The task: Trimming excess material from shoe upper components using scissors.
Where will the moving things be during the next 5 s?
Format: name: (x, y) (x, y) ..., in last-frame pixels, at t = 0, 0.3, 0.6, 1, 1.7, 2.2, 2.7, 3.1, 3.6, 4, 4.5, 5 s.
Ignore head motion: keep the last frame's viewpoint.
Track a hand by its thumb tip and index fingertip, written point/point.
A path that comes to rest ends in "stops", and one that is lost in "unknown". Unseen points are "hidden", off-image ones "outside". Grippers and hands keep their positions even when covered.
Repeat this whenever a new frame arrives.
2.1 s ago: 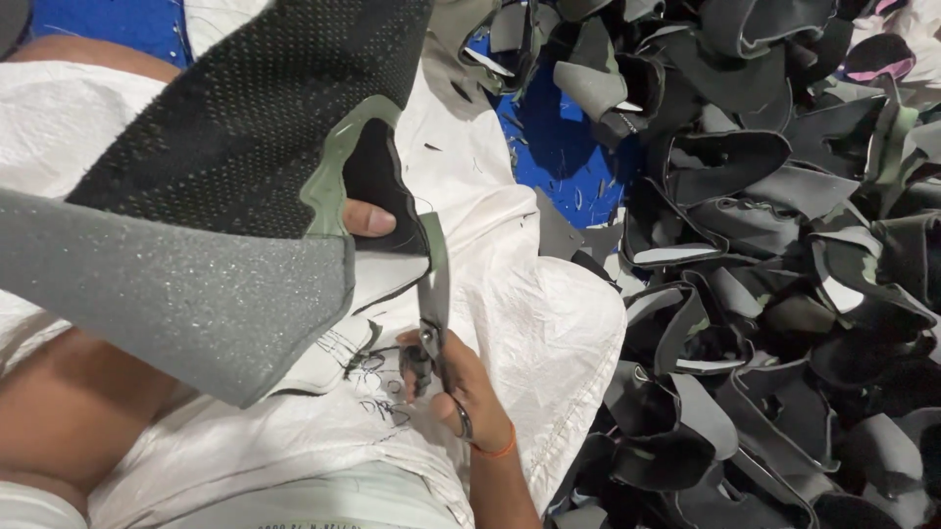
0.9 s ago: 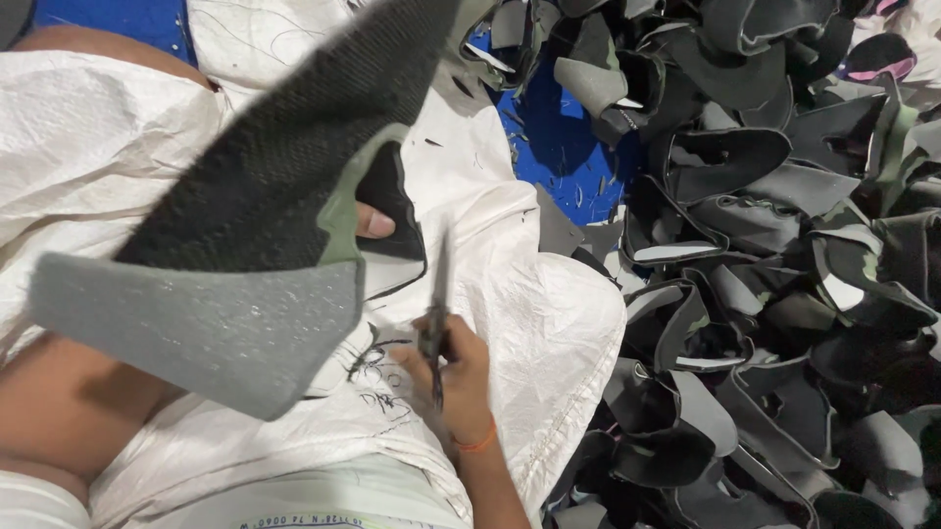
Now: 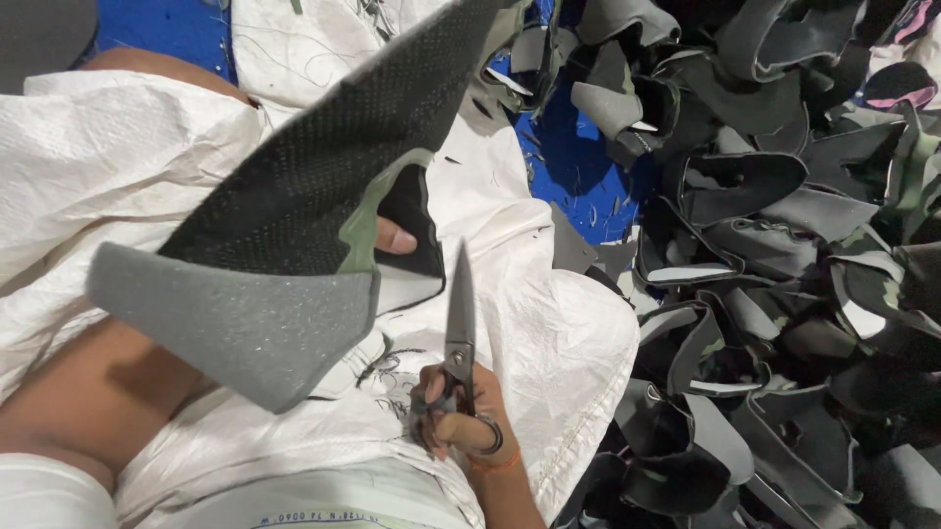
large metal scissors: (459, 357) (466, 381) (473, 353) (457, 341) (620, 300) (475, 360) (451, 339) (459, 310) (576, 265) (590, 292) (567, 288) (601, 241)
black and grey shoe upper: (309, 228) (299, 221) (303, 230) (302, 202) (468, 226) (427, 140) (416, 126) (404, 126) (507, 231) (520, 270) (507, 272) (485, 309)
left hand: (294, 227)/(300, 193) (291, 230)/(299, 197) (320, 227)/(329, 190) (410, 219)/(411, 168) (376, 226)/(436, 238) (418, 201)/(430, 143) (403, 223)/(424, 154) (396, 217)/(417, 151) (456, 226)/(474, 230) (473, 259)/(469, 225) (468, 270)/(472, 280) (448, 216)/(454, 177)
right hand: (441, 417)/(428, 393) (522, 436)/(437, 412) (455, 407)/(434, 389) (437, 392)/(412, 367) (541, 285)/(572, 284) (532, 411)/(437, 368) (454, 395)/(419, 369) (441, 361)/(431, 341) (522, 333)/(523, 255) (522, 294)/(547, 268) (516, 301)/(530, 263) (539, 325)/(527, 301)

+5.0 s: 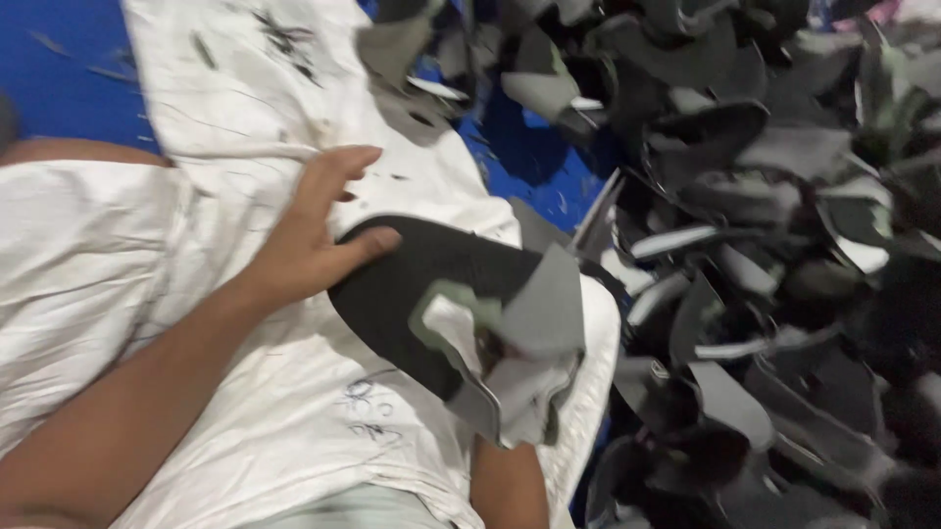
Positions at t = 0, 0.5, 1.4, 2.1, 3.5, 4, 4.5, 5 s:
large metal scissors: (584, 235) (567, 317) (538, 296) (483, 293) (559, 288) (524, 292) (497, 278) (510, 270)
black and grey shoe upper: (470, 323) outside hidden hidden hidden hidden hidden hidden
black and grey shoe upper: (412, 62) (412, 62) (454, 271) (395, 282) (473, 289) (403, 297) (384, 299) (384, 295)
left hand: (399, 242)/(400, 204) outside (393, 315)/(395, 293) (442, 264)/(422, 250) (424, 365)/(451, 327) (415, 287)/(443, 238) (370, 263)/(375, 265) (389, 283)/(382, 280)
right hand: (538, 330)/(522, 308) (521, 326)/(534, 299) (498, 310)/(497, 287) (445, 299)/(448, 289) (533, 329)/(516, 295) (462, 327)/(479, 272) (442, 303)/(461, 274) (466, 297)/(482, 273)

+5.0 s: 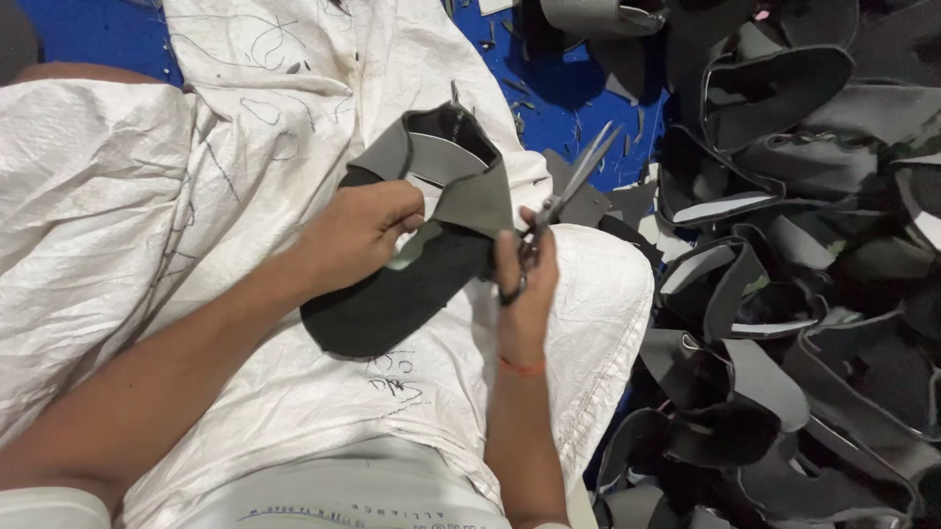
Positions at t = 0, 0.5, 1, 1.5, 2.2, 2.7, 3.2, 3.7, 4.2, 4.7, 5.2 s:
large metal scissors: (548, 212) (456, 328) (487, 325) (553, 273) (574, 229) (568, 184) (528, 189) (535, 195) (526, 213) (525, 193) (639, 147)
black and grey shoe upper: (412, 235) (406, 238) (405, 229) (443, 223) (533, 178) outside (530, 24) (538, 44) (503, 42) (498, 61) (472, 22)
left hand: (417, 222)/(409, 218) (415, 226)/(405, 225) (368, 146)/(358, 123) (419, 173)/(412, 161) (550, 211)/(585, 172) outside outside (461, 19)/outside (441, 11)/outside (441, 39)/(488, 60) (451, 87)/(470, 68)
right hand: (500, 240)/(517, 216) (499, 376)/(436, 361) (454, 368)/(458, 339) (502, 332)/(509, 273) (522, 264)/(547, 237) (623, 273)/(516, 192) (602, 246)/(482, 215) (603, 262)/(488, 222) (598, 275)/(486, 240) (562, 261)/(484, 224) (590, 204)/(573, 164)

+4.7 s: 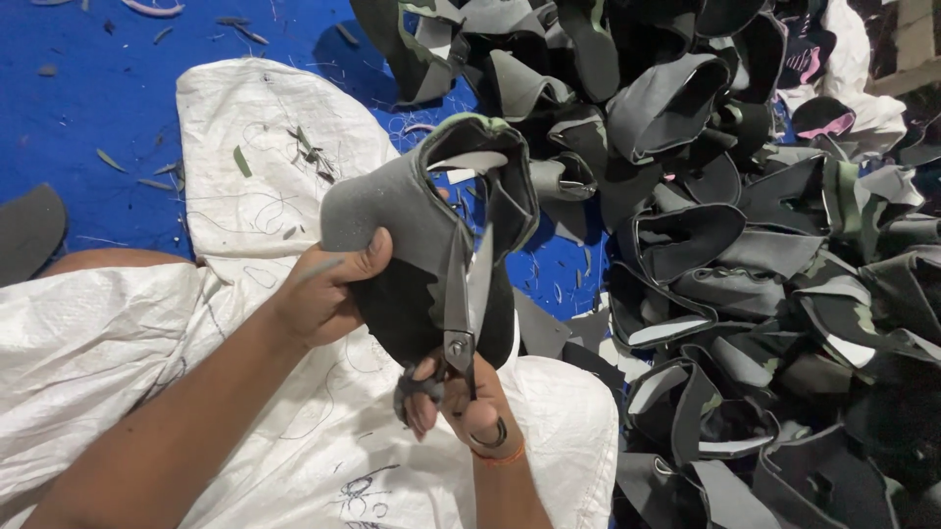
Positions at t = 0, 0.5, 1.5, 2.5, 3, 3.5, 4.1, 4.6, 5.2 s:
large metal scissors: (459, 348) (553, 300) (568, 307) (432, 388) (419, 375) (413, 376) (408, 376) (405, 373) (478, 305)
black and grey shoe upper: (426, 242) (405, 209) (454, 295) (329, 200) (324, 200) (324, 201) (322, 201) (325, 191) (292, 113)
left hand: (378, 231)/(419, 241) (389, 262)/(407, 240) (450, 335)/(473, 310) (337, 215)/(332, 204) (333, 224)/(339, 203) (322, 222)/(328, 194) (325, 225)/(331, 201) (328, 228)/(339, 201) (302, 163)/(307, 141)
right hand: (494, 413)/(424, 376) (517, 353)/(501, 313) (490, 337)/(519, 294) (510, 439)/(395, 418) (504, 402)/(395, 425) (450, 430)/(396, 415) (471, 419)/(390, 430) (478, 413)/(385, 432) (452, 328)/(434, 336)

